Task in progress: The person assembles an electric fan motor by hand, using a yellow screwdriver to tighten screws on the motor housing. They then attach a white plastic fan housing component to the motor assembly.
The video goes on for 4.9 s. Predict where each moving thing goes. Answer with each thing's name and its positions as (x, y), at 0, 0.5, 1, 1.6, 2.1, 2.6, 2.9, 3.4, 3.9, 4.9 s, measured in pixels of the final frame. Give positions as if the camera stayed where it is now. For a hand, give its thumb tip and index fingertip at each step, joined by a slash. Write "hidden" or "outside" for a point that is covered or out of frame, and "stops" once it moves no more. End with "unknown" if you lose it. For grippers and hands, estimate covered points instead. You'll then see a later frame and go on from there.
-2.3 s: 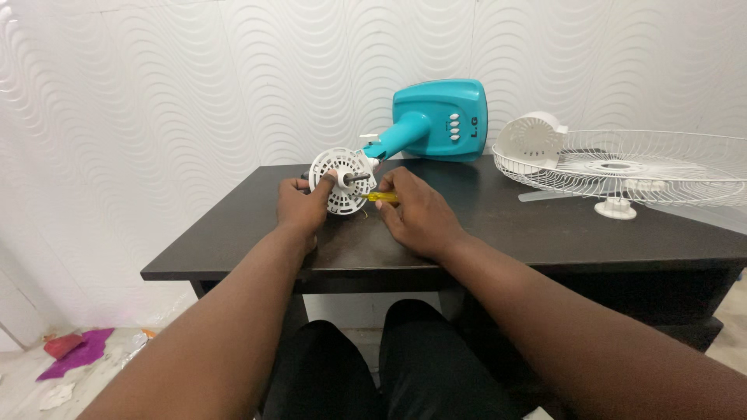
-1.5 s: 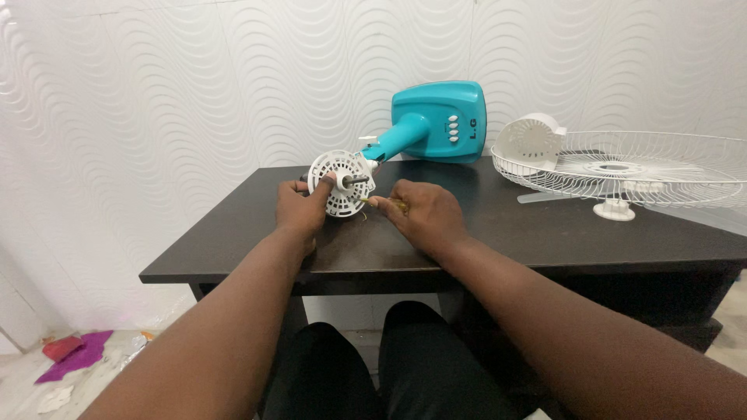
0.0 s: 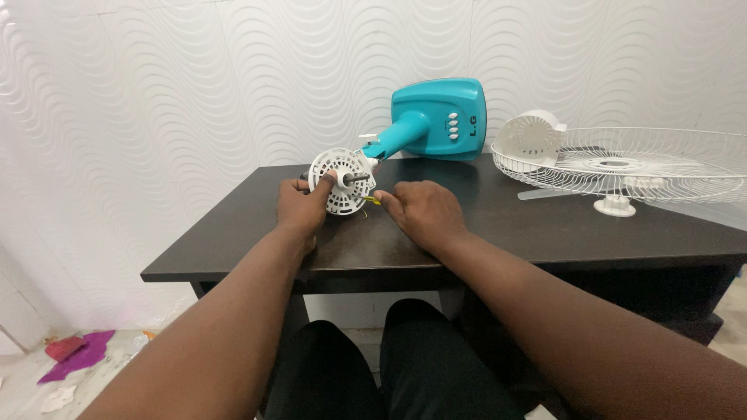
yellow screwdriver: (375, 201) (381, 197) (382, 196) (384, 201) (393, 201) (388, 198) (390, 198) (391, 202) (378, 204) (406, 204)
right hand: (377, 196)/(400, 205) (379, 201)/(384, 193) (377, 200)/(388, 192) (374, 202)/(387, 203) (378, 199)/(394, 200) (377, 205)/(389, 199) (377, 201)/(390, 200) (378, 201)/(393, 204) (381, 199)/(399, 216) (405, 212)/(416, 204)

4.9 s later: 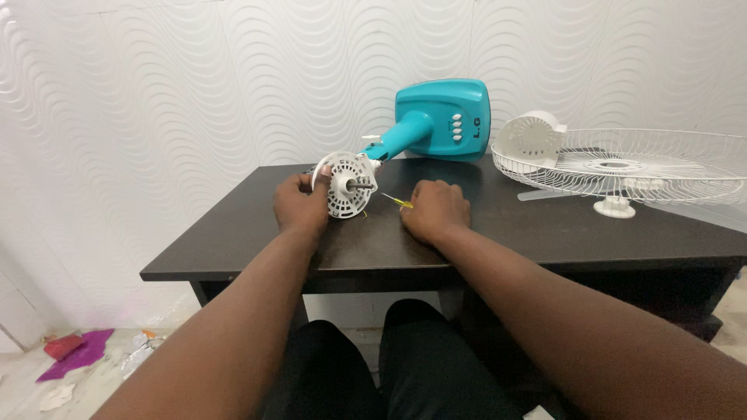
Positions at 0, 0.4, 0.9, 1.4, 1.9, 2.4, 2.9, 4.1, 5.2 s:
yellow screwdriver: (405, 204) (405, 204) (405, 204) (402, 194) (391, 192) (409, 199) (414, 202) (423, 210) (423, 210)
white plastic motor cover: (531, 140) (531, 140) (531, 140) (531, 140) (531, 140) (531, 140) (531, 140) (513, 147) (501, 92)
left hand: (328, 170)/(319, 190) (310, 167)/(308, 187) (309, 185)/(311, 185) (323, 187)/(311, 174) (318, 188)/(309, 176) (314, 180)/(306, 183) stops
right hand: (404, 212)/(415, 205) (403, 211)/(415, 203) (403, 211)/(415, 204) (398, 200)/(410, 200) (388, 197)/(398, 195) (410, 206)/(418, 199) (420, 208)/(428, 202) (521, 134)/(544, 131) (509, 69)/(527, 59)

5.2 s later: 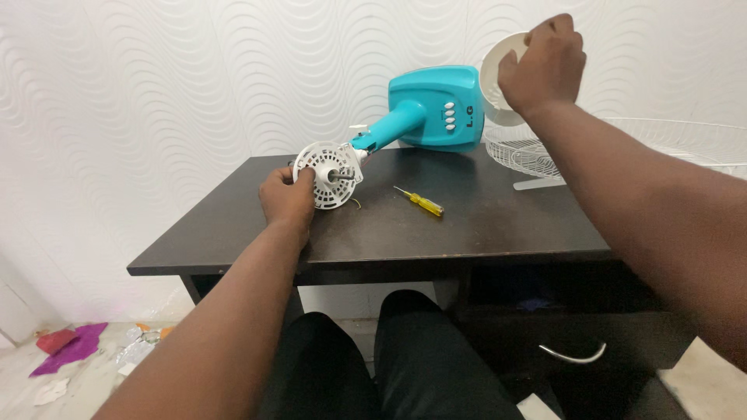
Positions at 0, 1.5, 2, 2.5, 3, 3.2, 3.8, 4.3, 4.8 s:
teal fan stand with motor: (391, 125) (393, 125) (393, 125) (393, 125) (387, 124) (383, 123) (375, 119) (370, 120) (379, 123)
white plastic motor cover: (503, 79) (275, 135) (245, 161) (248, 171) (236, 176) (230, 170) (235, 177) stops
left hand: (308, 171)/(303, 173) (225, 105)/(278, 116) (200, 143)/(240, 143) (209, 149)/(235, 155) (188, 152)/(215, 161) (185, 151)/(220, 154) (193, 153)/(219, 170) (189, 154)/(216, 166) (196, 155)/(225, 165)
right hand: (511, 56)/(529, 46) (306, 159)/(289, 99) (344, 143)/(351, 116) (343, 153)/(357, 144) (364, 133)/(376, 154) (355, 132)/(354, 157) (338, 128)/(331, 141) (325, 144)/(321, 153) (341, 150)/(339, 158)

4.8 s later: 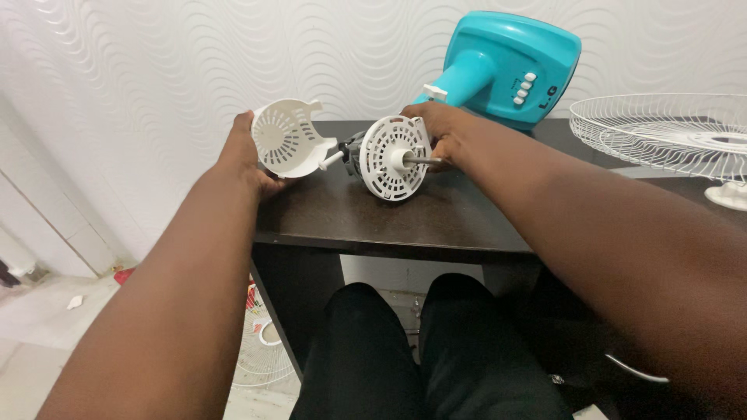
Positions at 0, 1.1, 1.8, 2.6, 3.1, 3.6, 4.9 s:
teal fan stand with motor: (455, 84) (460, 76) (467, 76) (473, 71) (475, 70) (469, 68) (479, 70)
white plastic motor cover: (289, 138) (323, 130) (316, 130) (329, 127) (345, 124) (337, 122) (352, 138)
left hand: (248, 112)/(277, 125) (294, 108)/(327, 126) (314, 106)/(274, 137) (332, 109)/(299, 136) (348, 103)/(330, 122) (336, 92)/(316, 118) (327, 75)/(327, 101)
right hand: (401, 116)/(398, 124) (395, 96)/(386, 107) (390, 103)/(390, 112) (402, 87)/(397, 102) (406, 82)/(396, 99) (411, 79)/(398, 96) (387, 83)/(396, 99)

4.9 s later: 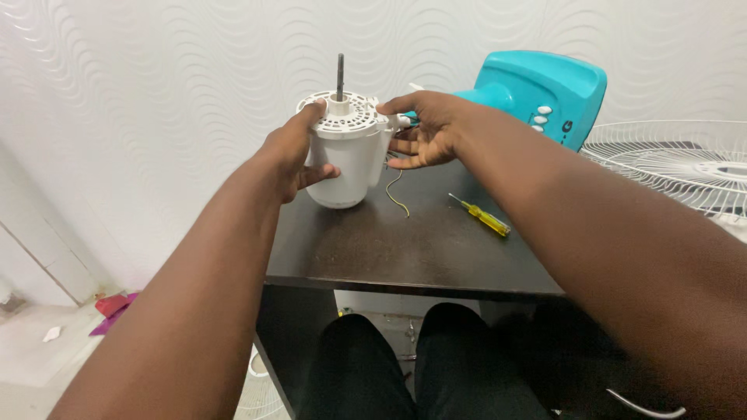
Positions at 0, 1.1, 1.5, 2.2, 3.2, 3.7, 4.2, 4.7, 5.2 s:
left hand: (319, 102)/(319, 127) (366, 143)/(316, 92) (365, 139)/(314, 91) (361, 138)/(310, 91) (363, 132)/(313, 87) (360, 135)/(310, 88) (363, 134)/(313, 87) (358, 120)/(306, 86) (315, 94)/(307, 88)
right hand: (379, 110)/(388, 125) (385, 121)/(381, 124) (380, 119)/(388, 119) (374, 120)/(370, 99) (374, 111)/(373, 95) (370, 106)/(369, 90) (373, 115)/(369, 94) stops

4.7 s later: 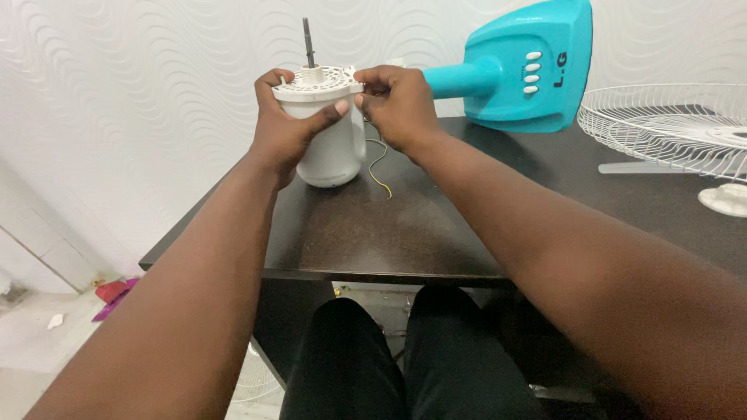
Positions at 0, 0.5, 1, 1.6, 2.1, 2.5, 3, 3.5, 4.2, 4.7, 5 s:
teal fan stand with motor: (453, 82) (451, 83) (479, 67) (473, 58) (465, 81) (459, 76) (473, 68) (473, 68) (491, 43) stops
left hand: (343, 106)/(289, 73) (299, 82)/(291, 76) (298, 83)/(288, 73) (295, 83)/(283, 73) (297, 55)/(295, 82) (332, 62)/(323, 85) (334, 63)/(316, 92) (340, 65)/(324, 85) (335, 62)/(328, 80) stops
right hand: (359, 100)/(358, 81) (352, 103)/(356, 82) (353, 115)/(359, 69) (367, 74)/(361, 50) (340, 109)/(363, 44) (346, 108)/(360, 59) (347, 102)/(358, 80) (350, 99)/(364, 80) (347, 100)/(358, 90) (343, 85)/(356, 84) (344, 82)/(356, 84)

